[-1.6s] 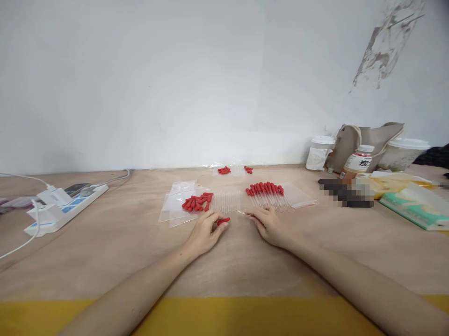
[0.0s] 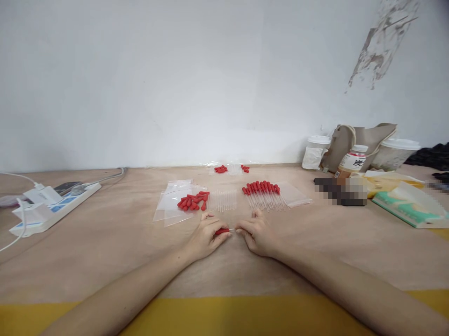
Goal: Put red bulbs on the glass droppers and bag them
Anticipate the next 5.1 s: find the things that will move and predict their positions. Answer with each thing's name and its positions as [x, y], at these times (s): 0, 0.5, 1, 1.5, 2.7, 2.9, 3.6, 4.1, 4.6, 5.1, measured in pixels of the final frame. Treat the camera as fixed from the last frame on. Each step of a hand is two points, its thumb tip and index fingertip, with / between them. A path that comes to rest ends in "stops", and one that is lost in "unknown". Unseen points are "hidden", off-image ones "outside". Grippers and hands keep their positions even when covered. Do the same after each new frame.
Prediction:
red rubber bulb: [222, 231] [236, 201] [245, 191] hidden hidden hidden hidden hidden hidden hidden
clear glass dropper tube: [234, 231] [246, 212] hidden hidden hidden hidden hidden hidden hidden hidden
red rubber bulb: hidden hidden hidden hidden hidden [219, 216] [222, 217] [223, 225] stops
clear glass dropper tube: hidden hidden hidden hidden [238, 198] [245, 208] [235, 214] [234, 222] stops
left hand: [230, 232]/[229, 232] [219, 222]/[221, 216] [224, 236]/[234, 226] [225, 236]/[234, 225] [204, 204]/[202, 205] [214, 216]/[213, 217] [222, 220]/[226, 217] [225, 224]/[226, 230] [227, 230]/[226, 234] [227, 228]/[227, 231]
right hand: [240, 228]/[237, 232] [250, 214]/[252, 219] [249, 193]/[252, 198] [246, 194]/[250, 199] [245, 204]/[246, 208] [251, 208]/[249, 210] [245, 216]/[243, 218] [243, 219]/[238, 222] [243, 223]/[238, 227] [238, 224]/[236, 227]

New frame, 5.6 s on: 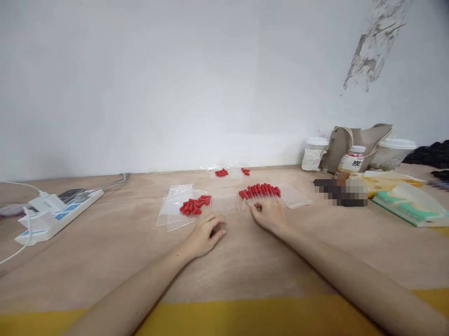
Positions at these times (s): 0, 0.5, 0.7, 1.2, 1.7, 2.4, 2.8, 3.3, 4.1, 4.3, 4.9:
clear glass dropper tube: [252, 205] [245, 205] [242, 206] [243, 203] hidden hidden hidden hidden hidden hidden hidden
clear glass dropper tube: hidden hidden hidden hidden hidden [241, 211] [242, 212] [243, 212] [233, 227] [233, 228] [233, 232]
left hand: [224, 231]/[227, 223] [224, 231]/[228, 228] [224, 232]/[228, 228] [224, 232]/[228, 229] [214, 220]/[214, 221] [209, 197]/[204, 198] [207, 196]/[204, 201] [220, 228]/[221, 226] [225, 231]/[227, 234] [226, 232]/[226, 236] [228, 233]/[228, 236]
right hand: [252, 205]/[255, 213] [248, 197]/[252, 205] [247, 198]/[251, 206] [244, 197]/[248, 202] [240, 202]/[241, 205] [255, 215]/[246, 213] [254, 215]/[248, 215] [255, 214]/[248, 215] [244, 225]/[235, 226] [243, 226]/[234, 228] [240, 230]/[233, 235]

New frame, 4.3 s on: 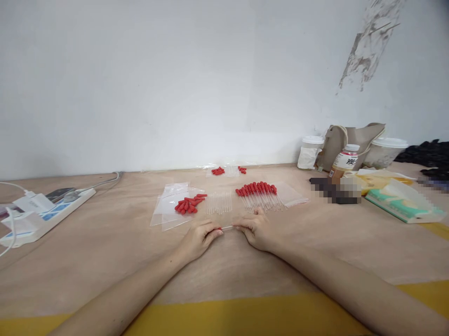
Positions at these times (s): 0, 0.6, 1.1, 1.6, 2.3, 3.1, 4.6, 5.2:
red rubber bulb: [217, 230] [218, 232] [237, 197] [239, 192] hidden hidden hidden hidden
clear glass dropper tube: [229, 227] [229, 231] [246, 205] hidden hidden hidden hidden hidden
red rubber bulb: hidden hidden hidden hidden hidden [204, 196] [219, 229] [216, 231]
clear glass dropper tube: hidden hidden hidden hidden hidden [236, 190] [231, 226] [229, 230]
left hand: [222, 231]/[222, 235] [224, 232]/[224, 235] [212, 224]/[214, 225] [213, 226]/[215, 225] [213, 227]/[216, 226] [205, 197]/[202, 195] [222, 230]/[225, 234] [224, 233]/[223, 234]
right hand: [239, 225]/[231, 227] [236, 229]/[229, 233] [250, 208]/[251, 214] [244, 196]/[247, 201] [233, 198]/[237, 203] [240, 195]/[241, 200] [238, 223]/[235, 228] [234, 228]/[234, 233]

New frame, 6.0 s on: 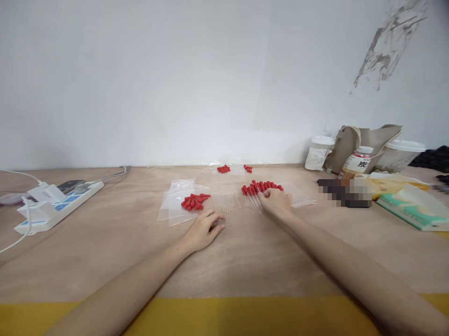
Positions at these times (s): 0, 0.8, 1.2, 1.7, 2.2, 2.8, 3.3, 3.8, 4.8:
red rubber bulb: hidden hidden hidden hidden [194, 207] [223, 224] [224, 221] [224, 227] [253, 185]
clear glass dropper tube: hidden hidden hidden [247, 208] [246, 207] [241, 216] [238, 220] [238, 226] [258, 195]
left hand: [223, 225]/[227, 220] [223, 226]/[226, 225] [218, 220]/[220, 220] [200, 203]/[194, 208] [201, 204]/[196, 209] [226, 224]/[229, 226] [227, 223]/[230, 224] [230, 229]/[231, 230] [223, 226]/[225, 225]
right hand: [261, 193]/[263, 201] [241, 195]/[245, 198] [241, 194]/[244, 197] [254, 213]/[256, 216] [255, 213]/[257, 215] [252, 217]/[246, 218] [248, 221]/[242, 222] [247, 225]/[241, 227] [258, 194]/[260, 203]

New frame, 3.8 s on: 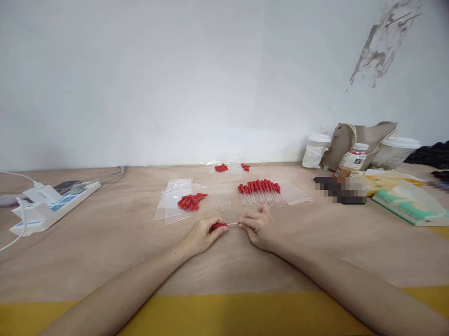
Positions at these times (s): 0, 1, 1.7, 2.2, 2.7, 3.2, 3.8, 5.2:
red rubber bulb: [220, 226] [249, 184] hidden hidden hidden hidden hidden hidden
clear glass dropper tube: [234, 224] [255, 193] hidden hidden hidden hidden hidden hidden
red rubber bulb: hidden hidden hidden hidden [201, 187] [212, 192] [221, 218] [221, 227]
clear glass dropper tube: hidden hidden hidden hidden [240, 187] [247, 206] [235, 218] [233, 226]
left hand: [226, 227]/[227, 229] [219, 225]/[221, 224] [219, 225]/[222, 223] [218, 223]/[220, 222] [203, 193]/[201, 192] [211, 194]/[211, 193] [224, 221]/[227, 222] [229, 227]/[228, 230]
right hand: [242, 223]/[237, 225] [254, 193]/[256, 202] [242, 195]/[247, 200] [233, 198]/[234, 196] [243, 193]/[244, 197] [253, 208]/[247, 208] [245, 220]/[239, 221] [240, 224]/[236, 228]

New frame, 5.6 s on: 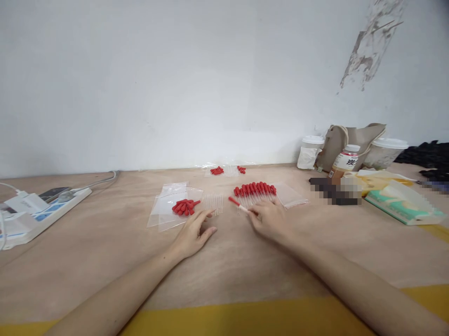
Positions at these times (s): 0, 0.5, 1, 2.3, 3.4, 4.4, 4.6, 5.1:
red rubber bulb: [234, 201] [238, 192] hidden hidden hidden hidden hidden hidden
red rubber bulb: hidden hidden hidden [192, 213] [218, 228] stops
clear glass dropper tube: hidden hidden hidden [244, 212] [236, 221] [232, 227] [231, 230] [230, 231]
left hand: [215, 228]/[218, 213] [215, 230]/[219, 231] [216, 230]/[219, 231] [193, 205]/[196, 206] [216, 237]/[221, 237] [223, 231]/[225, 232] stops
right hand: [250, 211]/[250, 217] [245, 196]/[246, 203] [239, 198]/[244, 204] [250, 219]/[253, 222] [247, 221]/[247, 223] [243, 225]/[235, 227] [244, 228]/[239, 231] [237, 230]/[238, 239]

